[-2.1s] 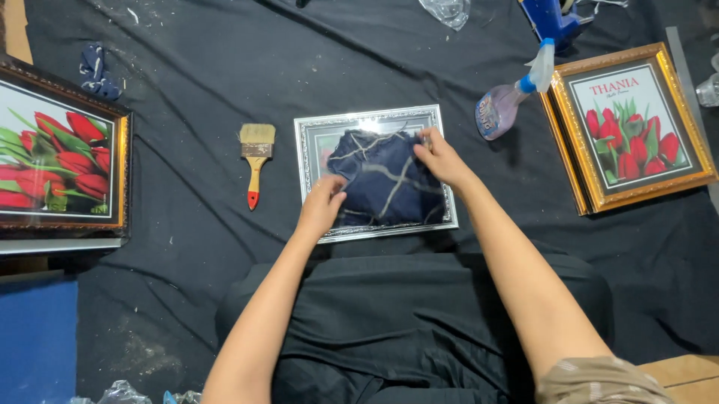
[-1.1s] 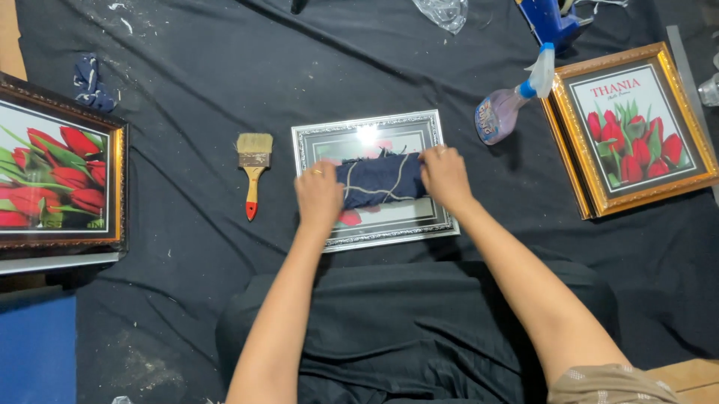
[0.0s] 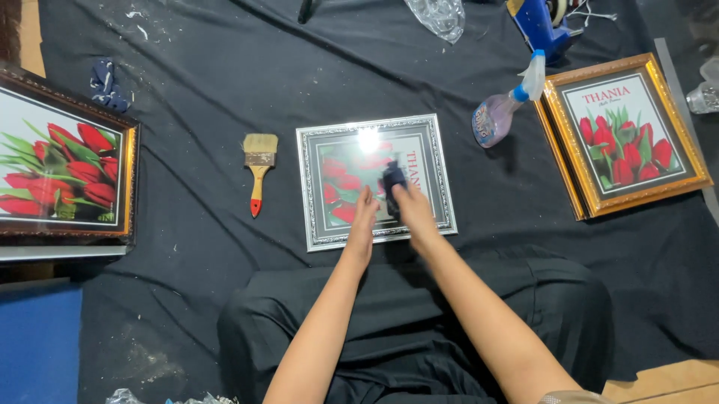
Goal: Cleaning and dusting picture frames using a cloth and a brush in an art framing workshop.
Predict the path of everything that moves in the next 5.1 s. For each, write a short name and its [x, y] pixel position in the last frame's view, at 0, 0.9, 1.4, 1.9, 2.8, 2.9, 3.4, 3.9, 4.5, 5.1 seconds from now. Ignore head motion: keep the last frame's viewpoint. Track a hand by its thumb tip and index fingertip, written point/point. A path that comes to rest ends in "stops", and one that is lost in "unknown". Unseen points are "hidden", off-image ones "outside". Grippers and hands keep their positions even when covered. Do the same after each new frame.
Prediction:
navy cloth with pale stripes: [393, 184] [369, 188] [434, 180] [445, 182] [413, 160] [358, 161] [392, 128] [332, 101] [326, 162] [343, 195]
left hand: [377, 200]/[365, 187] [310, 208]/[301, 208] [313, 209]/[300, 203] [314, 192]/[311, 191] [311, 190]/[317, 200] [307, 188]/[314, 199] [317, 185]/[316, 186] [316, 188]/[319, 185] [312, 191]/[322, 187] [306, 191]/[320, 188]
right hand: [394, 186]/[397, 179] [354, 214]/[359, 189] [429, 203]/[433, 181] [437, 198]/[453, 178] [407, 178]/[406, 161] [354, 187]/[347, 173] [388, 149]/[385, 134] [329, 137]/[322, 117] [336, 196]/[330, 176] [345, 232]/[336, 211]

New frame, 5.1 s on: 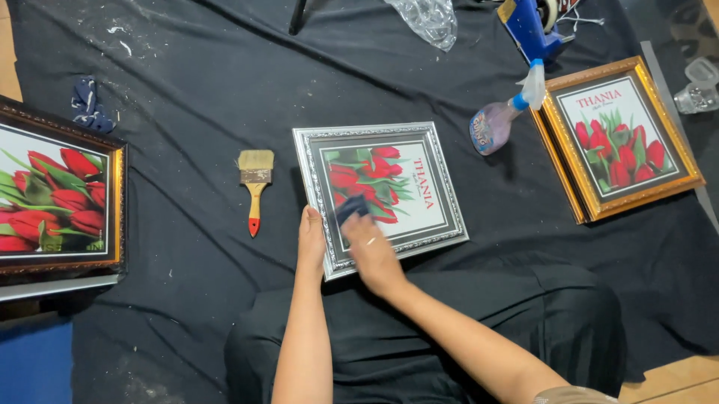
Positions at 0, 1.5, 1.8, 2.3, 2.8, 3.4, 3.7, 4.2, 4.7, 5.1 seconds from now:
navy cloth with pale stripes: [352, 209] [422, 192] [422, 192] [422, 192] [460, 176] [437, 184] [368, 183] [414, 149] [409, 143] [312, 145]
silver picture frame with tulip print: [381, 196] [378, 202] [380, 192] [386, 180] [385, 175] [383, 175] [379, 178] [386, 178] stops
left hand: [310, 206]/[323, 200] [302, 208]/[309, 207] [301, 213]/[303, 213] [406, 193]/[388, 176] [455, 210]/[473, 183] [356, 201]/[355, 188] [358, 188]/[354, 173] [419, 176]/[425, 155] [439, 160]/[436, 142] [322, 160]/[316, 140]
right hand: [351, 244]/[342, 223] [453, 191]/[452, 200] [460, 181]/[450, 188] [467, 183]/[457, 194] [465, 181]/[454, 188] [471, 186]/[460, 192] [466, 188]/[456, 194] stops

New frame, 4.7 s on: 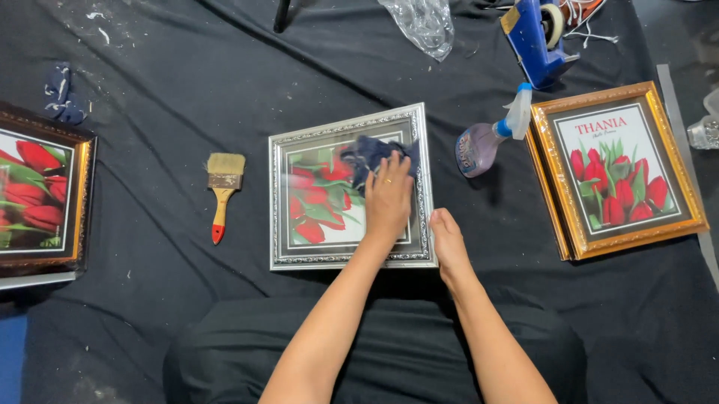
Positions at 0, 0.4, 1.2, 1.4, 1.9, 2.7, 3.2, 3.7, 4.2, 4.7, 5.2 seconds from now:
navy cloth with pale stripes: [377, 158] [284, 146] [386, 103] [424, 142] [396, 153] [340, 133] [320, 228] [293, 167] [280, 155] [413, 173] [400, 217]
silver picture frame with tulip print: [351, 190] [352, 185] [360, 176] [363, 178] [358, 180] [360, 182] stops
left hand: [410, 179]/[410, 159] [296, 161]/[290, 140] [390, 126]/[392, 107] [417, 148]/[425, 128] [405, 213]/[417, 193] [347, 154]/[349, 130] [325, 258]/[328, 228] [306, 187]/[300, 162] [291, 167]/[277, 148] [405, 187]/[422, 171] [400, 236]/[410, 212]
right hand: [432, 211]/[423, 216] [431, 208]/[423, 212] [442, 202]/[431, 213] [448, 202]/[436, 212] [453, 204]/[442, 214] [443, 203]/[434, 215] [442, 201]/[434, 212] [447, 202]/[438, 214] [443, 201]/[435, 212] stops

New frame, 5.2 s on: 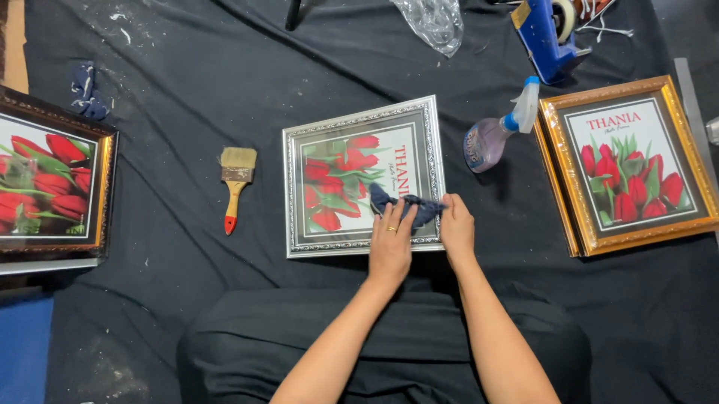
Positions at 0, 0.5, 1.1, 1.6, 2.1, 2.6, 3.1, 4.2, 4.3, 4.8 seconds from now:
navy cloth with pale stripes: [404, 208] [266, 216] [293, 228] stops
silver picture frame with tulip print: [363, 180] [365, 185] [400, 191] [389, 198] [345, 231] [351, 182] [531, 177] [645, 162] [649, 161] [630, 167]
left hand: [407, 228]/[416, 205] [280, 227]/[250, 220] [347, 205]/[336, 186] [331, 190]/[291, 116] [270, 199]/[282, 195] [227, 181]/[250, 166] [397, 179]/[429, 161] [509, 261]/[507, 210] [508, 262]/[506, 210] [505, 263]/[500, 213]
right hand: [448, 196]/[439, 206] [447, 205]/[437, 211] [495, 209]/[486, 224] [465, 247]/[484, 252] [448, 355]/[459, 348] [424, 275]/[424, 279] [637, 314]/[611, 280] [718, 220]/[702, 210] [718, 228]/[696, 214] [678, 211]/[689, 212]

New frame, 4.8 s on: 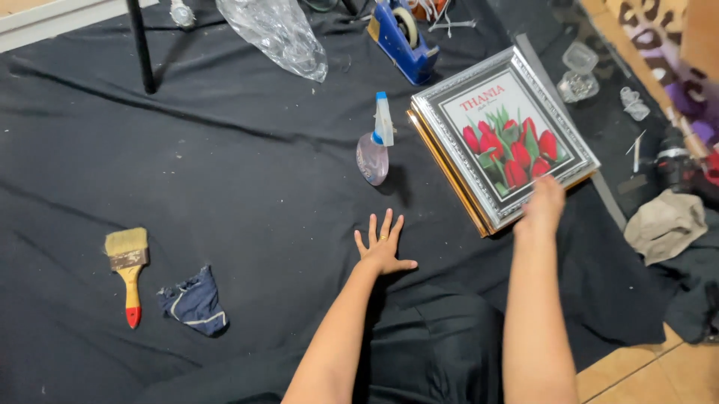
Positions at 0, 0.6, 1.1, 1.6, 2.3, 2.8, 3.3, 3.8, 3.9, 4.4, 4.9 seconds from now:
navy cloth with pale stripes: [195, 303] [195, 303] [195, 303] [195, 303] [195, 303] [195, 303] [195, 303] [169, 301] [152, 304] [147, 299] [137, 313]
dark brown and gold picture frame with tulip print: outside outside outside outside outside [180, 234] [259, 221] [258, 229] [255, 230] [248, 234] [240, 254]
left hand: [415, 266]/[399, 218] [232, 321]/[230, 306] outside outside outside [117, 312]/[147, 288] [232, 276]/[225, 270] [208, 284]/[209, 285] [205, 284]/[205, 287] [190, 294]/[180, 285] [192, 304]/[171, 293]
right hand: [539, 175]/[549, 172] [344, 256]/[342, 255] [200, 312]/[196, 310] [201, 318]/[176, 295] [196, 310]/[185, 283] [296, 233]/[305, 235] [358, 219]/[359, 227] [353, 228]/[362, 223] [350, 228]/[359, 222] [344, 240]/[356, 219] [325, 272]/[329, 244]

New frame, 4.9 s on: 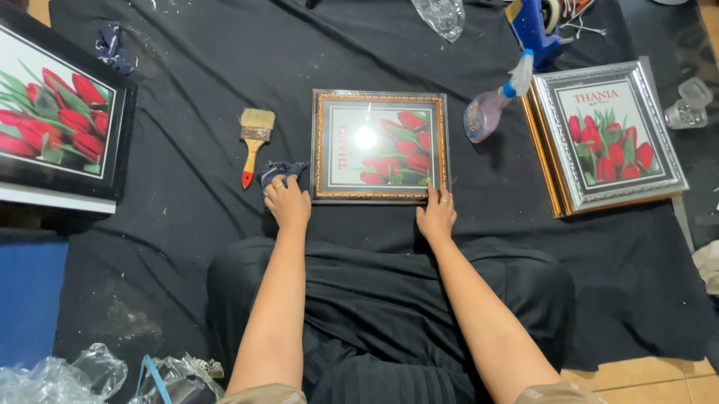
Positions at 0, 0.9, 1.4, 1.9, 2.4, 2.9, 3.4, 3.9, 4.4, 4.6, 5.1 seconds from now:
navy cloth with pale stripes: [281, 176] [286, 188] [286, 188] [286, 188] [279, 183] [261, 189] stops
wooden paintbrush with red tip: [254, 144] [261, 150] [326, 157] [471, 182] [332, 190] [375, 161] [453, 146] [424, 130] [332, 120] [446, 88] [428, 83]
left hand: [304, 195]/[294, 178] [265, 175]/[248, 168] [320, 177]/[309, 174] [335, 186]/[326, 186] [314, 171]/[310, 167] [318, 174]/[304, 169] [322, 178]/[303, 169] [324, 180]/[302, 168] [326, 181]/[302, 169] stops
right hand: [418, 209]/[429, 185] [429, 196]/[439, 194] [395, 202]/[394, 177] [463, 177]/[472, 176] [325, 196]/[331, 195] [368, 167]/[367, 168] [452, 145]/[452, 150] [422, 122]/[423, 119] [328, 124]/[330, 121] [439, 95]/[442, 94] [424, 82]/[430, 80]

